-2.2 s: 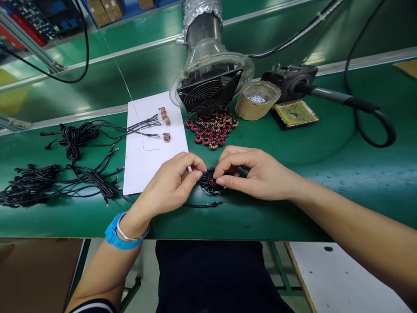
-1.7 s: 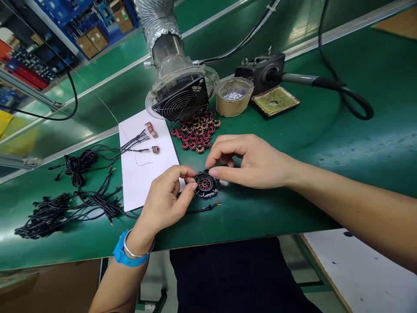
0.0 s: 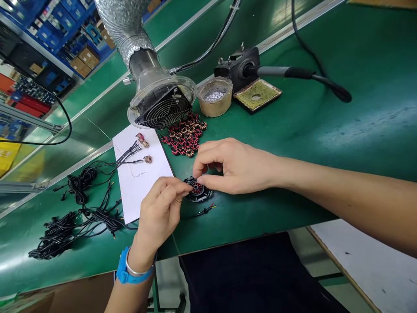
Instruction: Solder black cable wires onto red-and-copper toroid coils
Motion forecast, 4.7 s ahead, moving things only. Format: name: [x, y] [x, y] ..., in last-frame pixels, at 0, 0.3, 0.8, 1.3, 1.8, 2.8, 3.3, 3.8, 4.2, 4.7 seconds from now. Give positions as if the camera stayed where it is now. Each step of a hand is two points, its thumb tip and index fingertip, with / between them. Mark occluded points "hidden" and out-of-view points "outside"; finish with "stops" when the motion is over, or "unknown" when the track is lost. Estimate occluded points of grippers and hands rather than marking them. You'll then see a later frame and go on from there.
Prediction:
left hand: [181, 190]/[192, 189] [183, 192]/[189, 185] [186, 194]/[192, 184] [184, 193]/[187, 185] [193, 194]/[195, 193] [186, 190]/[187, 194] [188, 211]/[178, 153] [157, 198]/[185, 153] [196, 180]/[193, 176] [183, 186]/[184, 186]
right hand: [204, 178]/[200, 183] [205, 175]/[201, 180] [206, 177]/[201, 180] [205, 176]/[202, 180] [207, 177]/[203, 181] [205, 177]/[202, 181] [186, 190]/[185, 198] [195, 184]/[190, 188] [196, 168]/[197, 172] [203, 181]/[199, 182]

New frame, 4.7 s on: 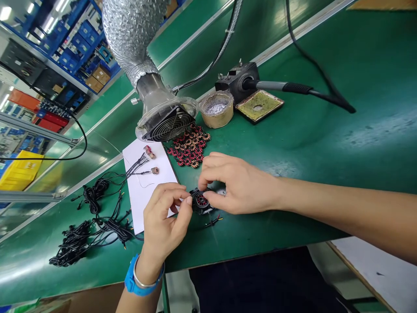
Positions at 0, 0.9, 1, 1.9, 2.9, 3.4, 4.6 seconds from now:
left hand: [189, 199]/[190, 199] [189, 202]/[193, 201] [189, 203]/[194, 201] [199, 200]/[202, 199] [201, 201]/[204, 198] [203, 199]/[206, 199] [198, 198]/[204, 200]
right hand: [208, 194]/[204, 195] [211, 185]/[206, 186] [211, 184]/[205, 185] [210, 182]/[208, 184] [213, 196]/[213, 200] [215, 193]/[213, 198] [209, 198]/[210, 200]

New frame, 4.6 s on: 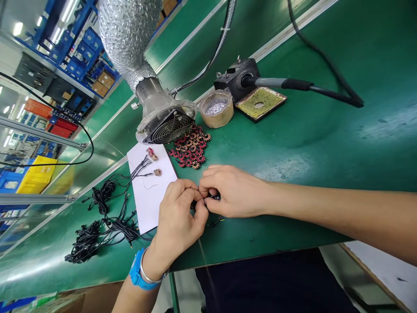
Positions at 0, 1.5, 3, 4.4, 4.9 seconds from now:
round black fixture: [205, 203] [202, 205] [198, 200] stops
left hand: [198, 200]/[204, 201] [191, 200]/[196, 202] [176, 200]/[180, 198] [209, 219]/[200, 188] [204, 215]/[201, 195]
right hand: [209, 199]/[210, 201] [210, 196]/[209, 204] [255, 111]/[262, 94] unknown

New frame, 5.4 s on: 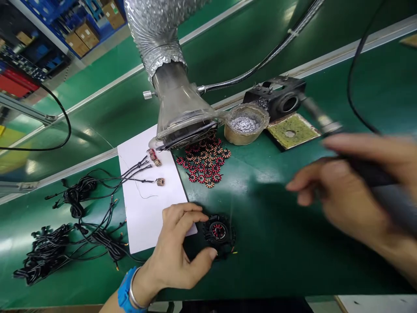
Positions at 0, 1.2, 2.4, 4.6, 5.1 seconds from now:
round black fixture: [218, 233] [217, 257] hidden hidden [216, 231]
red-and-copper toroid coil: [218, 230] [217, 256] hidden hidden [217, 235]
gray and black soldering iron: [362, 165] outside outside hidden hidden
black cable with stripped ends: [223, 255] [223, 255] [193, 226] [171, 285] [171, 285]
black cable with stripped ends: hidden hidden hidden [44, 239] outside
left hand: [209, 249]/[209, 219] [202, 267]/[206, 268] [185, 232]/[192, 237] [40, 227]/[52, 226] outside
right hand: [321, 163]/[310, 145] [243, 252]/[230, 247] [198, 247]/[181, 263] unknown

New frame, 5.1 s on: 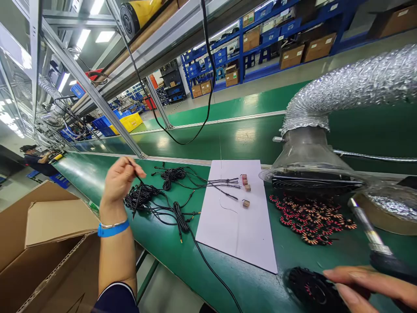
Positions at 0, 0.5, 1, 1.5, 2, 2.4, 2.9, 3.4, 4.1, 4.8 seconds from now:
gray and black soldering iron: hidden [398, 304] [395, 302] [385, 293] [368, 300] [371, 304] [369, 299] [386, 294] outside [415, 305]
black cable with stripped ends: [136, 171] [240, 224] [294, 249] [297, 253] [289, 252] [289, 253] [289, 266] [301, 254] [290, 262] [294, 272]
thin silver solder wire: [220, 202] [220, 202] [220, 202] [220, 202] [220, 202] [220, 202] [220, 202] [235, 206] [266, 216] [258, 218]
left hand: [126, 154]/[121, 161] [224, 218]/[227, 222] [302, 256]/[292, 259] [310, 261]/[290, 254] [309, 262]/[286, 255] [301, 260]/[284, 255] [255, 230]/[258, 227] [262, 219]/[262, 222] [292, 258]/[287, 267] [287, 267]/[292, 271]

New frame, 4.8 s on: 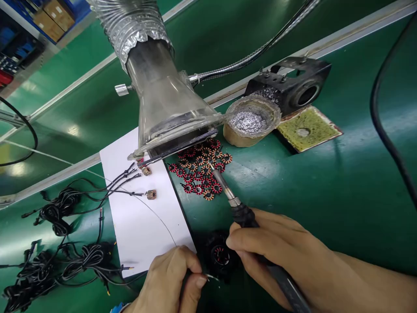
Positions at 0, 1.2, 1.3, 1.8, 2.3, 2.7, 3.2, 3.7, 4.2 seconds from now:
gray and black soldering iron: [270, 261] outside outside outside outside outside outside outside outside
black cable with stripped ends: [202, 276] [203, 306] [204, 307] [207, 303] [204, 271] [206, 264] stops
thin silver solder wire: [163, 223] [155, 270] [153, 273] [155, 273] [155, 259] [163, 247] [170, 243] stops
left hand: [196, 274]/[199, 278] [215, 307]/[210, 298] [216, 306]/[209, 295] [216, 297]/[209, 291] [204, 276]/[205, 277] [205, 266]/[207, 273] [205, 263]/[209, 273] stops
right hand: [249, 249]/[235, 253] outside outside outside [253, 292]/[230, 311] [242, 283]/[219, 280] outside/[303, 301] [293, 296]/[280, 292] [296, 306]/[283, 304]

